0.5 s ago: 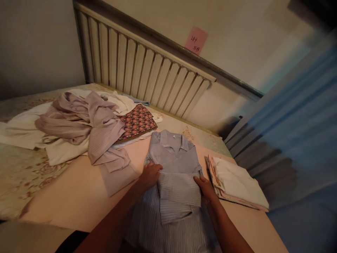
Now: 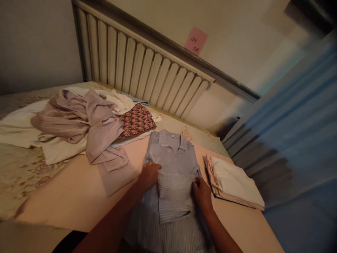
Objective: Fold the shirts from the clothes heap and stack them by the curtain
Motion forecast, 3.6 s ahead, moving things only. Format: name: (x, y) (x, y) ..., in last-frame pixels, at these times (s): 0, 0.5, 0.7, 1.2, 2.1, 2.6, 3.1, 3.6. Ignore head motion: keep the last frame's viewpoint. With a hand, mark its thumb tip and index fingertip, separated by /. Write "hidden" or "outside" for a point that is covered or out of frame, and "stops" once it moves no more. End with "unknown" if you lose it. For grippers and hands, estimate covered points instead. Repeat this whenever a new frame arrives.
light blue striped collared shirt: (174, 188) (175, 186) (177, 185) (177, 186) (183, 184) (185, 184) stops
left hand: (156, 172)/(162, 170) (154, 168)/(158, 166) (149, 167)/(152, 165) (137, 195)/(138, 192) (170, 213)/(174, 204) (171, 226)/(173, 220) (171, 225)/(173, 221) (175, 224)/(177, 219)
right hand: (194, 181)/(193, 179) (164, 193)/(160, 180) (164, 193)/(160, 180) (163, 193)/(161, 180) (167, 195)/(168, 175) (168, 188)/(162, 176) (171, 188)/(165, 176) (171, 188)/(167, 179)

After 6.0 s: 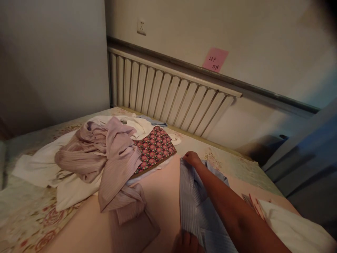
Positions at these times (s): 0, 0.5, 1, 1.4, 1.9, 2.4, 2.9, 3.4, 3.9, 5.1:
light blue striped collared shirt: (203, 207) (202, 209) (202, 210) (207, 213) (224, 249) outside outside outside outside outside
right hand: (185, 157)/(185, 158) (184, 154)/(183, 155) (184, 156)/(182, 158) (191, 164)/(188, 158) outside outside outside outside outside outside

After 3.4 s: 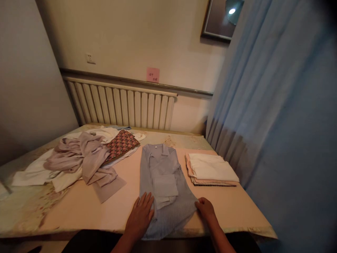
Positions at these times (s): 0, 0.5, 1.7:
right hand: (197, 203)/(200, 206) (194, 197)/(194, 201) (163, 218)/(161, 218)

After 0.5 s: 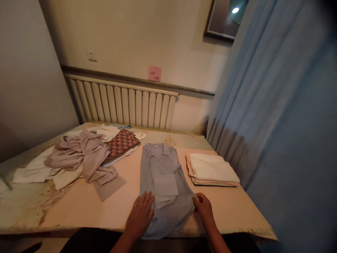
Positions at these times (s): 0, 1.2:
right hand: (194, 197)/(195, 201) (163, 217)/(161, 217)

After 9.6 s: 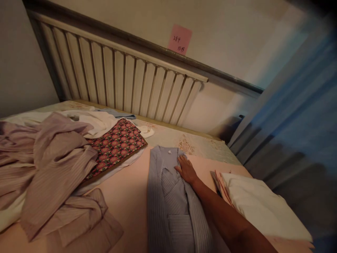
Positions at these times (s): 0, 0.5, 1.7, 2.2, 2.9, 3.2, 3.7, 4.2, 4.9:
light blue striped collared shirt: (175, 207) (178, 215) outside outside outside outside outside outside outside
right hand: (176, 167)/(177, 158) (214, 235)/(209, 212) outside outside outside outside outside outside outside

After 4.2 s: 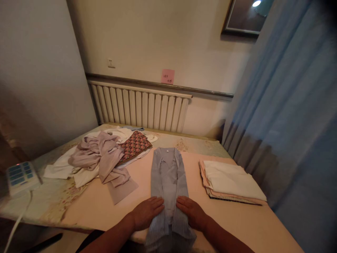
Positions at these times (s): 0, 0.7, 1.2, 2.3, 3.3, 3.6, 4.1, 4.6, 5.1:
light blue striped collared shirt: (169, 193) (170, 203) (170, 192) (170, 196) stops
left hand: (153, 217)/(166, 208) (157, 244)/(169, 236) (158, 198)/(163, 205) (153, 203)/(150, 194) (151, 197)/(154, 187) (164, 208)/(166, 198) (163, 211)/(164, 201) stops
right hand: (185, 214)/(176, 206) (191, 236)/(181, 229) (185, 202)/(183, 207) (190, 217)/(191, 220) (190, 216)/(190, 221) (189, 215)/(189, 219) (191, 202)/(189, 193) (191, 204)/(187, 201) (193, 201)/(189, 199)

